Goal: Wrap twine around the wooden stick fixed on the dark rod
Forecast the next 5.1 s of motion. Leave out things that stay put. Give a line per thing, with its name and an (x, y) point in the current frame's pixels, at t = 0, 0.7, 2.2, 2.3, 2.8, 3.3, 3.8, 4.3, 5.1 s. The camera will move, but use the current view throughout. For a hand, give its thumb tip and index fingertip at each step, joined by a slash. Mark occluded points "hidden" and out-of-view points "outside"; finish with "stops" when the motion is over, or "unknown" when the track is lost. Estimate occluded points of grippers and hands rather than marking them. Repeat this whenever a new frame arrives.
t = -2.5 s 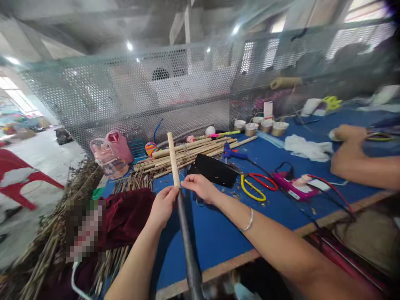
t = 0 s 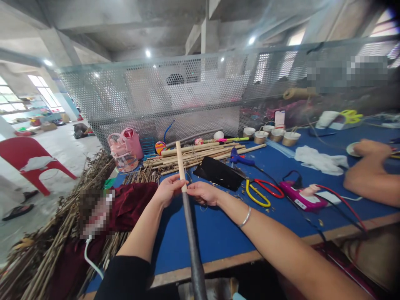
left hand: (187, 182)/(187, 178) (184, 198)/(187, 191) (186, 180)/(185, 181) (184, 180)/(185, 177) (187, 183)/(185, 175) (187, 181)/(185, 179) stops
right hand: (185, 191)/(190, 194) (185, 190)/(185, 196) (184, 192)/(187, 197) (183, 192)/(182, 198) (184, 195)/(188, 199) (184, 195)/(185, 201) (184, 197)/(188, 201) (182, 197)/(181, 203) (185, 199)/(187, 204)

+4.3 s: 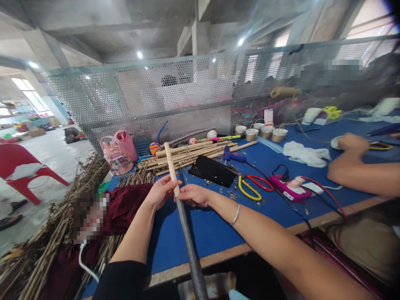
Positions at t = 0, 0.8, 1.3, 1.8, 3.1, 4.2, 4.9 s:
long thin metal needle: hidden hidden hidden hidden (188, 178) (190, 171) (191, 172)
right hand: (176, 196)/(176, 201) (179, 198)/(181, 202) (179, 204)/(176, 207) (176, 202)/(181, 206) (178, 206)/(176, 209) (179, 209)/(177, 209) (180, 211)/(177, 212)

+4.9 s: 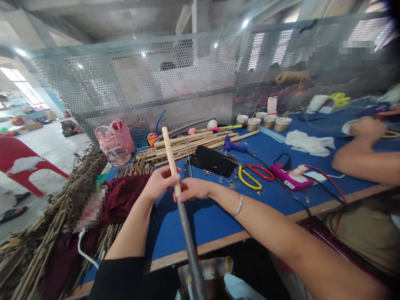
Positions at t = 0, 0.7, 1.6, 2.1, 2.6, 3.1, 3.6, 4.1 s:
wooden stick with dark gray wrapped rod: (182, 207) (178, 208) hidden hidden (92, 276) (147, 241) (101, 260) (96, 252)
gray twine bundle: hidden hidden (185, 134) (200, 171) (194, 174) (178, 195) (209, 170) (222, 153)
left hand: (181, 176)/(180, 171) (176, 175)/(179, 160) unknown
right hand: (178, 200)/(175, 202) (179, 197)/(170, 195) (193, 127)/(191, 132) (192, 142)/(192, 146) (200, 178)/(196, 171) (194, 190)/(183, 187) (216, 165)/(217, 162) (222, 154)/(222, 151)

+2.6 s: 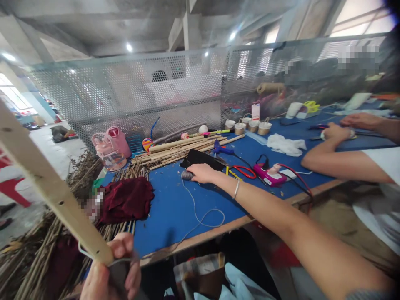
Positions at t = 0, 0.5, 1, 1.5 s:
wooden stick with dark gray wrapped rod: (103, 254) (145, 228) (108, 245) (103, 240)
gray twine bundle: (187, 175) (171, 192) (198, 170) (210, 155)
left hand: (111, 256)/(123, 248) (140, 227)/(152, 230) (104, 245)/(119, 244) (101, 231)/(114, 228)
right hand: (192, 178)/(189, 173) (185, 187)/(176, 184) (204, 166)/(205, 164) (209, 156)/(210, 154)

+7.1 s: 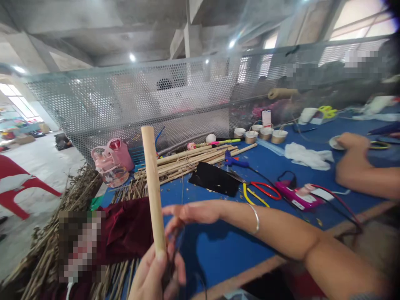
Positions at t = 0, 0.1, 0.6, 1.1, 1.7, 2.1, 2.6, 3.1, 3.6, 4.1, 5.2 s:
wooden stick with dark gray wrapped rod: (161, 250) (157, 249) (185, 282) (153, 272) (175, 247) (181, 238) (191, 227) (192, 232) (195, 239) (193, 236) (195, 232)
gray twine bundle: hidden (194, 273) outside (242, 233) (209, 235) (207, 231) (209, 223) (205, 225) (207, 230) stops
long thin metal needle: (182, 190) (190, 197) (219, 179) stops
left hand: (162, 248)/(171, 255) (163, 243)/(169, 251) (192, 258)/(193, 264) (161, 248)/(165, 252) (171, 213)/(177, 217) (161, 203)/(185, 209) (174, 196)/(202, 215) (196, 211)/(188, 218) (198, 218)/(191, 216) (198, 219)/(190, 219) (197, 224)/(196, 224)
right hand: (177, 209)/(159, 216) (205, 248)/(190, 247) (222, 245)/(208, 189) (228, 200)/(225, 188) (178, 214)/(181, 215) (180, 212)/(175, 210) (188, 205)/(182, 206) (189, 203)/(185, 206) (187, 206)/(184, 209) (187, 207)/(186, 210) (191, 212)/(187, 213)

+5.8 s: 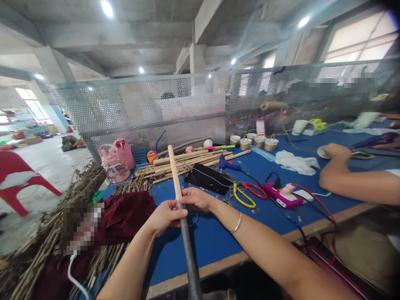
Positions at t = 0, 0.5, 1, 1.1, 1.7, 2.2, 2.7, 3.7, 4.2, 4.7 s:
wooden stick with dark gray wrapped rod: (183, 221) (182, 230) (180, 234) (181, 234) (183, 236) (182, 238) (180, 237) (175, 245) (175, 239) (176, 241)
left hand: (188, 212)/(185, 211) (185, 212)/(181, 213) (185, 212)/(182, 214) (185, 212)/(184, 212) (184, 211)/(180, 215) (186, 212)/(179, 215) (184, 213)/(178, 216) (175, 205)/(178, 210) (178, 207)/(180, 207) (180, 208)/(179, 212)
right hand: (180, 201)/(178, 203) (179, 201)/(180, 203) (176, 202)/(176, 205) (177, 202)/(176, 205) (177, 203)/(180, 205) (176, 203)/(178, 206) (175, 204)/(177, 206) (172, 207)/(175, 208) (172, 206)/(174, 207) (175, 204)/(177, 204)

